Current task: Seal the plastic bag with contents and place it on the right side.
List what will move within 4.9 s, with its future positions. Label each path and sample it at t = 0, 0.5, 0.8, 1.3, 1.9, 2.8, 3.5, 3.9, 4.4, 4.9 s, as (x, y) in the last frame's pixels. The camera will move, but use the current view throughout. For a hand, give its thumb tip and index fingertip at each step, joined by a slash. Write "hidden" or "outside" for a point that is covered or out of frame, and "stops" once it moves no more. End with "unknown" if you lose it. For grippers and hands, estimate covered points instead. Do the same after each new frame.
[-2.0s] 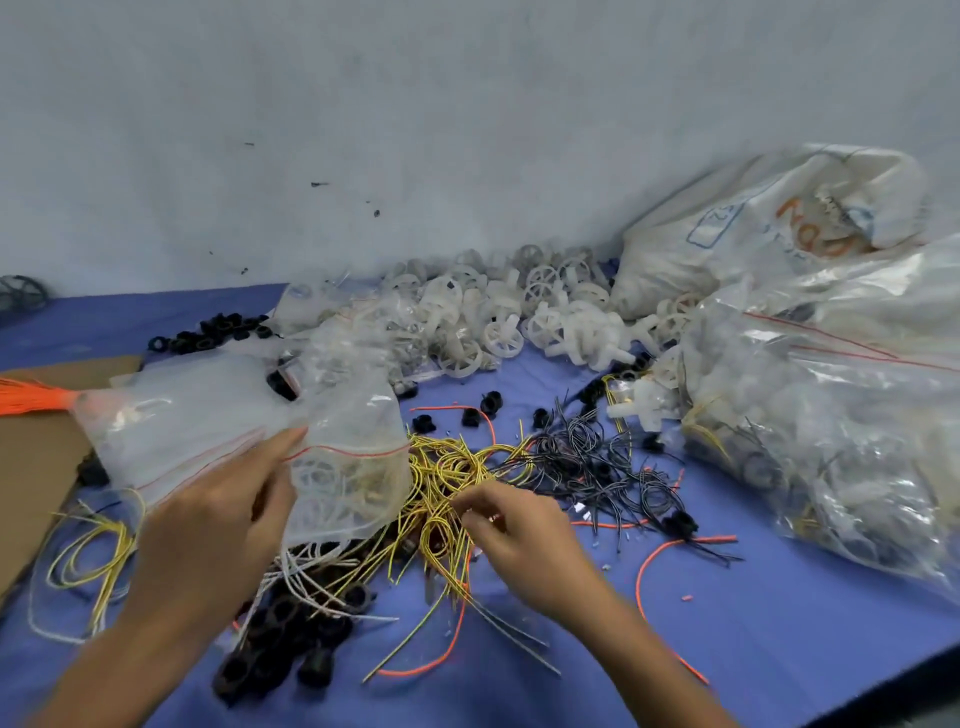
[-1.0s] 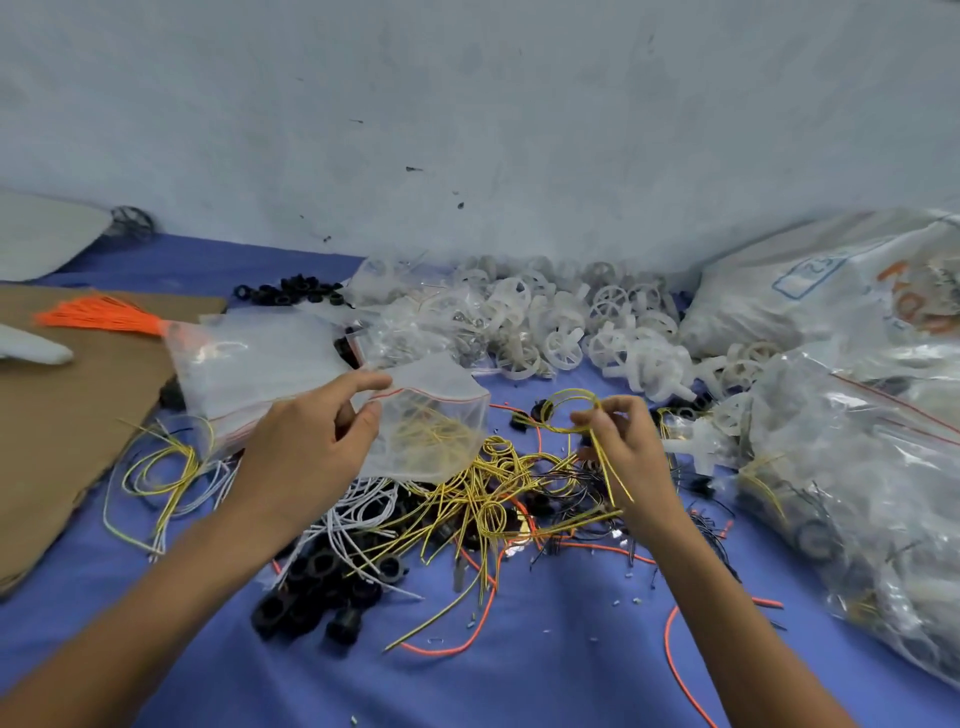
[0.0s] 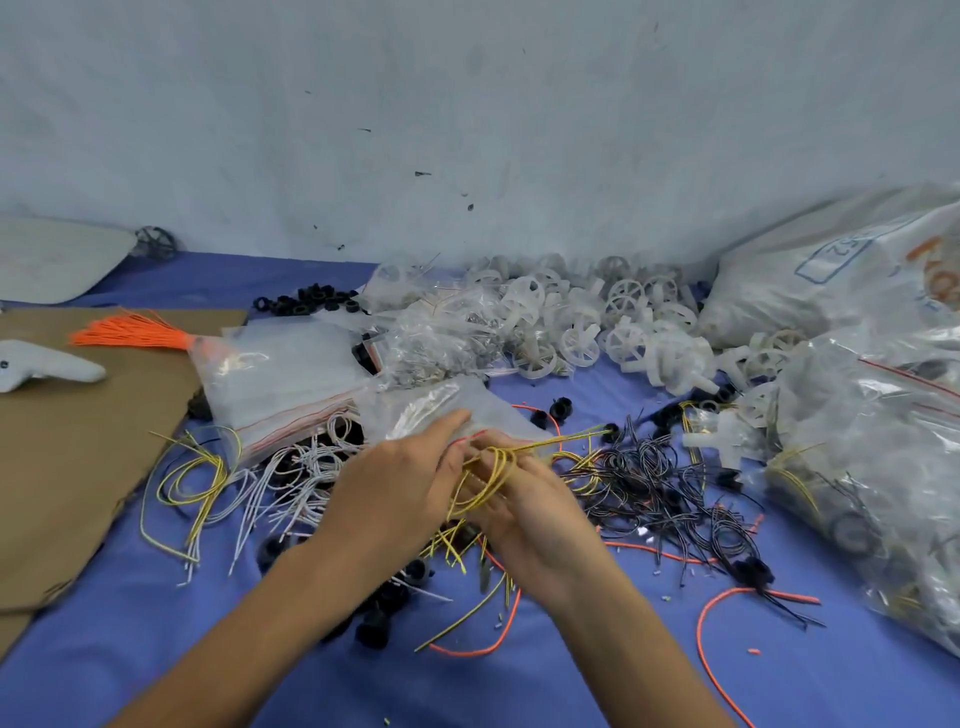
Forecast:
clear zip bag with red stripe: (442, 420) (372, 374) (397, 402) (391, 435) (411, 451) (412, 454) (414, 452) (411, 450) (398, 454) (369, 433)
coiled yellow cable: (487, 468) (397, 391) hidden hidden hidden (357, 440) (361, 438) (362, 441) (365, 447) (346, 435)
coiled black cable: hidden hidden hidden hidden hidden (639, 451) (654, 382) (520, 498) (413, 472) hidden
left hand: (466, 446)/(474, 407) (417, 428)/(434, 385) (416, 425)/(448, 387) (401, 433)/(416, 392) (421, 452)/(433, 417) (425, 455)/(441, 423) (427, 453)/(444, 418) (437, 450)/(450, 419) (451, 522)/(472, 471) (426, 436)/(447, 398)
right hand: (468, 458)/(462, 443) (391, 401)/(379, 383) unknown

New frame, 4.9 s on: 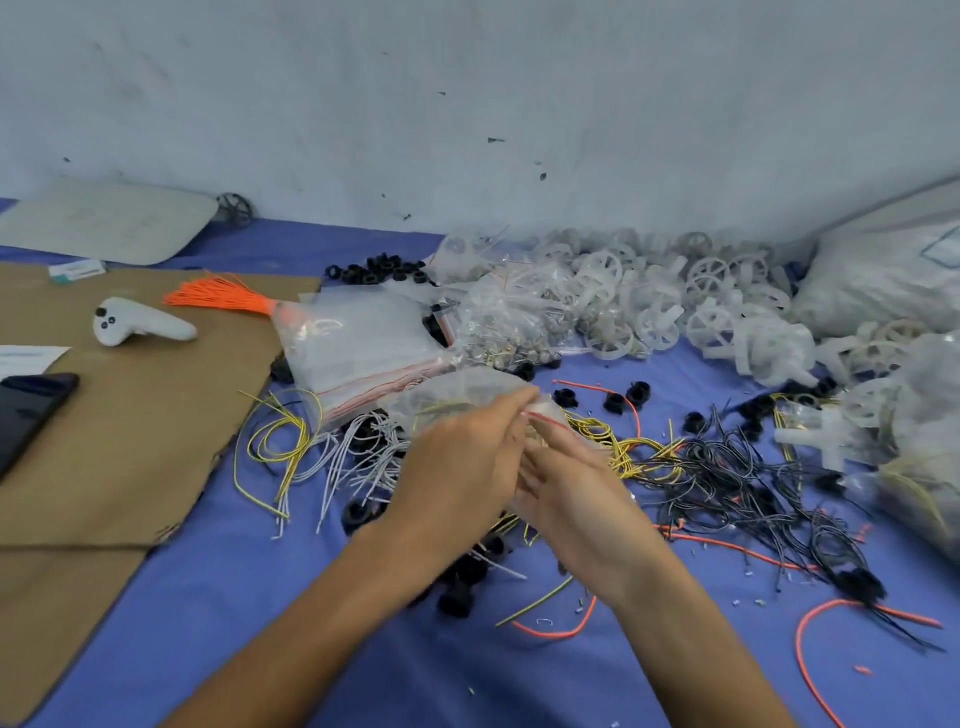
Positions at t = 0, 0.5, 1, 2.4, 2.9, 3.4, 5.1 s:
clear zip bag with red stripe: (465, 408) (508, 352) (509, 370) (485, 433) (483, 426) (487, 439) (515, 423)
coiled yellow cable: (442, 408) (485, 408) (524, 408) (455, 424) (430, 412) (453, 418) hidden
coiled white cable: hidden (462, 509) (471, 491) (500, 453) (484, 452) (464, 450) hidden
left hand: (527, 415)/(545, 377) (485, 274)/(502, 268) (476, 297)/(493, 285) (533, 494)/(549, 454) (524, 485)/(542, 439) (529, 496)/(544, 454) (524, 472)/(569, 436)
right hand: (513, 447)/(498, 419) (491, 503)/(470, 493) (513, 472)/(500, 465) (535, 488)/(508, 471) unknown

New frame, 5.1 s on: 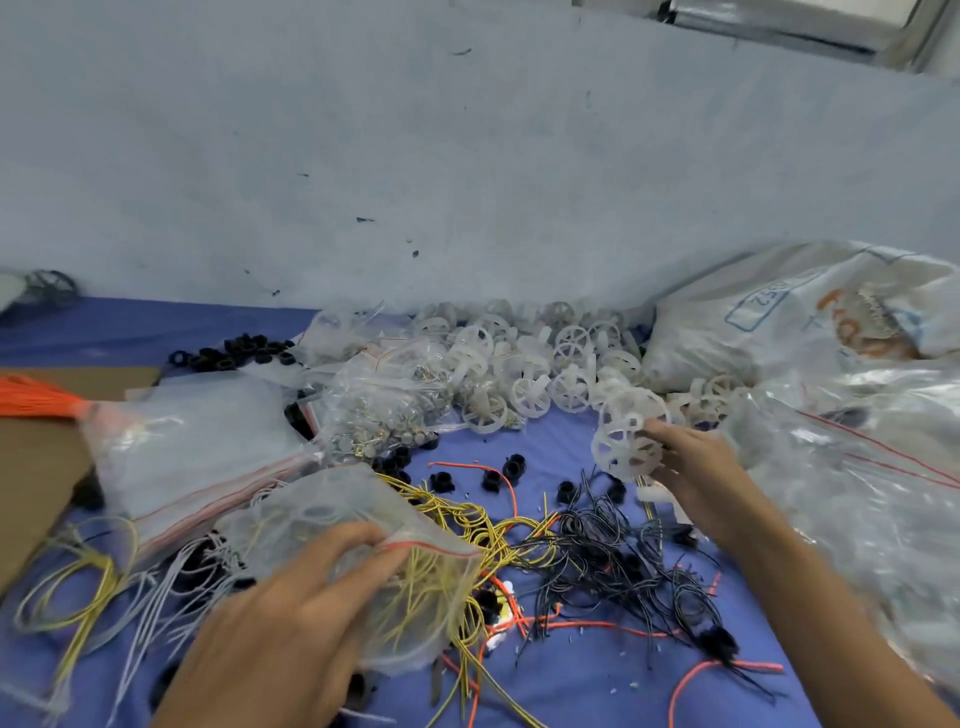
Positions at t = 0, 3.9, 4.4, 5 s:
clear zip bag with red stripe: (353, 548) (323, 571) (334, 587) (319, 581)
white plastic spoked wheel: (630, 435) (285, 550) (285, 568) (293, 587)
small bag of metal parts: hidden (374, 406) (572, 605) (467, 606)
left hand: (364, 606)/(413, 554) (324, 704)/(402, 568) (352, 684)/(396, 528) outside/(410, 593)
right hand: (643, 424)/(626, 431) (395, 403)/(402, 409) (542, 610)/(517, 542) (358, 710)/(368, 639)

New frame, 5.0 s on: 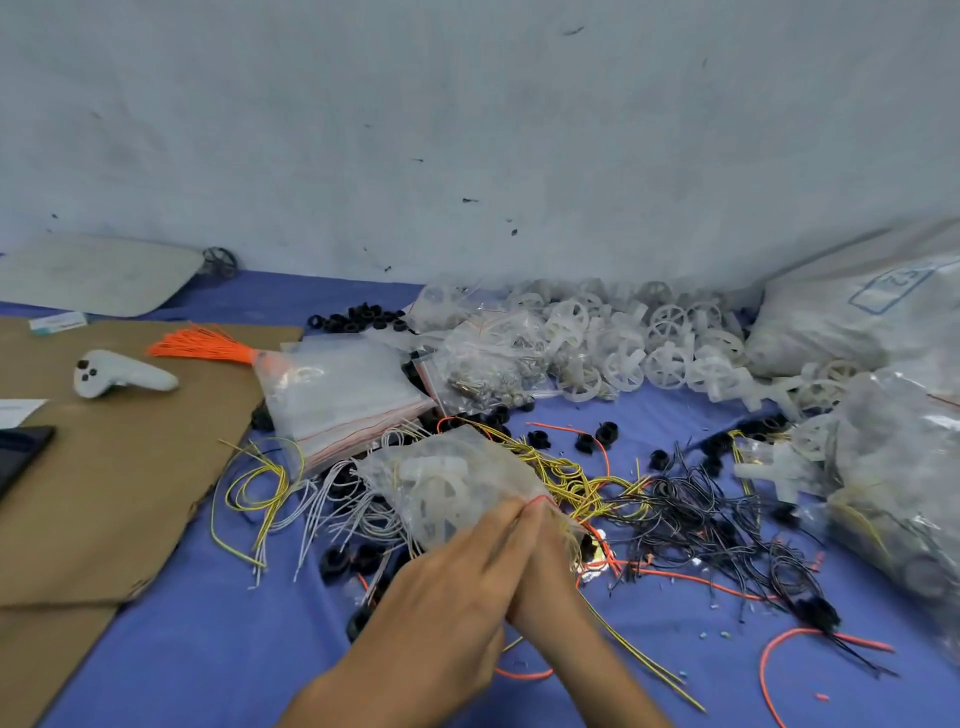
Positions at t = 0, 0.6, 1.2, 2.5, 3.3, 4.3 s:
clear zip bag with red stripe: (458, 488) (467, 519) (488, 426) (543, 532) (547, 549) (545, 570)
coiled black cable: hidden hidden (467, 486) (539, 568) (542, 576) (524, 602)
white plastic spoked wheel: (438, 489) (444, 492) (476, 467) (530, 577) (538, 579) (540, 601)
small bag of metal parts: (580, 521) (504, 519) (497, 462) (551, 556) (553, 557) (557, 588)
left hand: (478, 648)/(530, 507) (455, 658)/(486, 650) (410, 358)/(415, 358) (469, 415)/(444, 375) (469, 440)/(467, 422) (506, 468)/(501, 463)
right hand: (480, 600)/(483, 551) (597, 624)/(553, 575) (567, 375)/(571, 379) (479, 415)/(487, 401) (489, 436)/(501, 433) (518, 451)/(526, 446)

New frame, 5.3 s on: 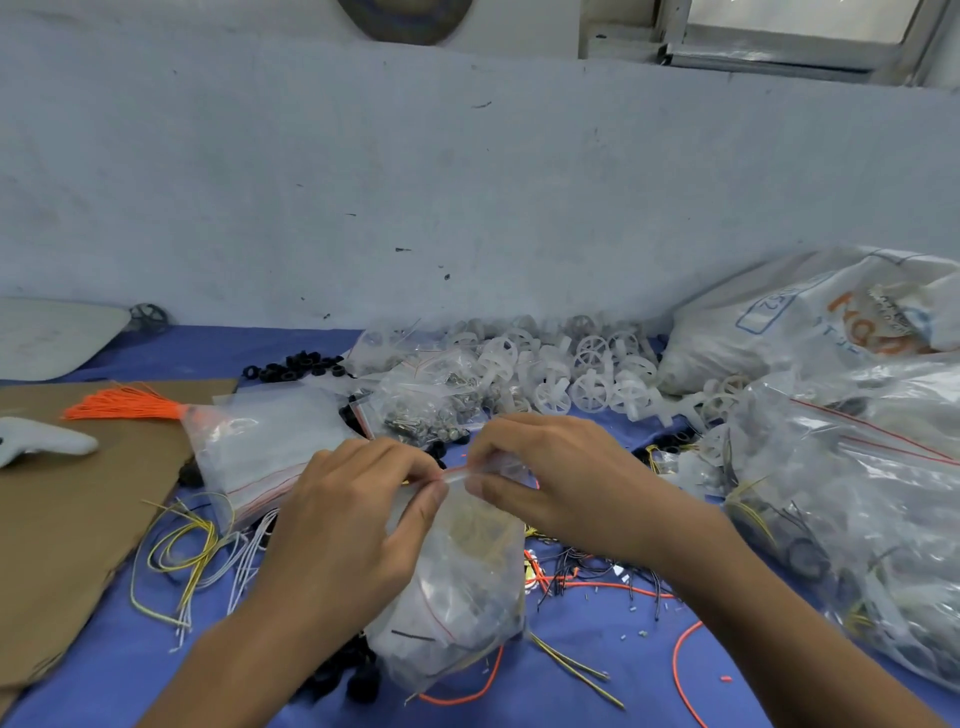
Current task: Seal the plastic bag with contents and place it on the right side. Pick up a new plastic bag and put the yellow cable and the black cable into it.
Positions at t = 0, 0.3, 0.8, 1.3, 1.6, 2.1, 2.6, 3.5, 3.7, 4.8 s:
clear zip bag with red stripe: (450, 582) (444, 574) (419, 559) hidden hidden hidden hidden (755, 517) stops
white plastic spoked wheel: (447, 615) (441, 612) (416, 604) hidden hidden hidden hidden hidden hidden hidden
small bag of metal parts: (458, 608) (452, 604) (434, 599) hidden hidden hidden hidden hidden hidden hidden
clear zip bag with red stripe: (267, 443) (267, 443) (267, 443) (267, 443) (267, 443) (267, 443) (267, 443) (273, 428) (270, 430) (391, 543)
left hand: (442, 485)/(436, 492) (407, 487)/(402, 492) (309, 514)/(296, 494) unknown
right hand: (465, 475)/(470, 467) (486, 473)/(517, 473) (505, 532)/(512, 473) unknown

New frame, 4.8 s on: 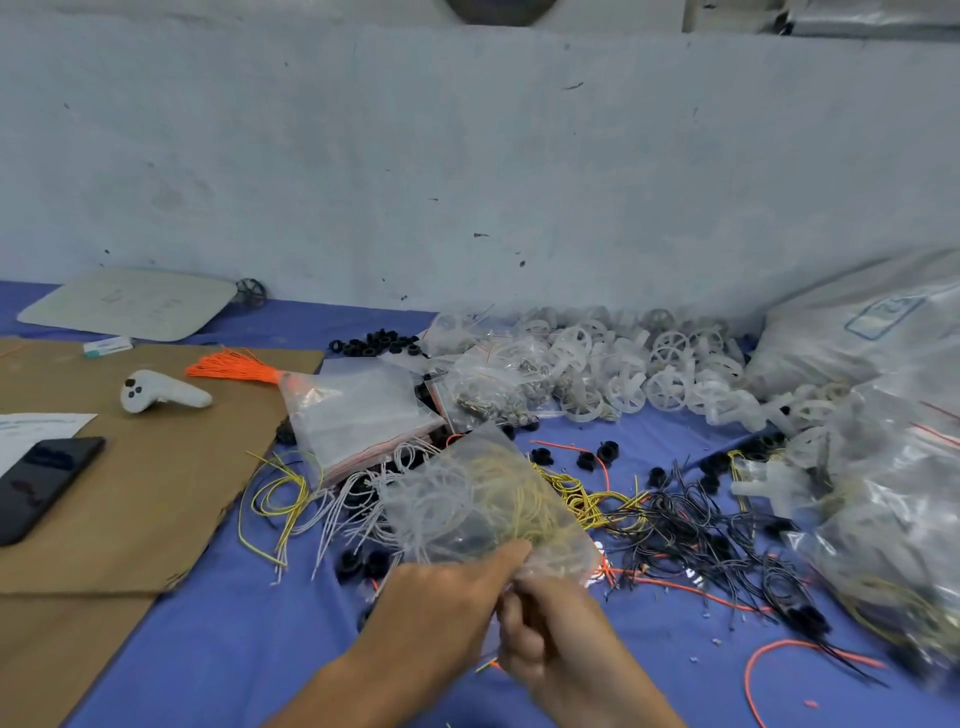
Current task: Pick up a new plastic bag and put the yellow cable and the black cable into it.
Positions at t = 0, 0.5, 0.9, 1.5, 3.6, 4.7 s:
clear zip bag with red stripe: (487, 510) (448, 466) (417, 432) (372, 383) (470, 468) (481, 482)
coiled white cable: hidden hidden hidden (403, 477) (454, 462) (440, 452)

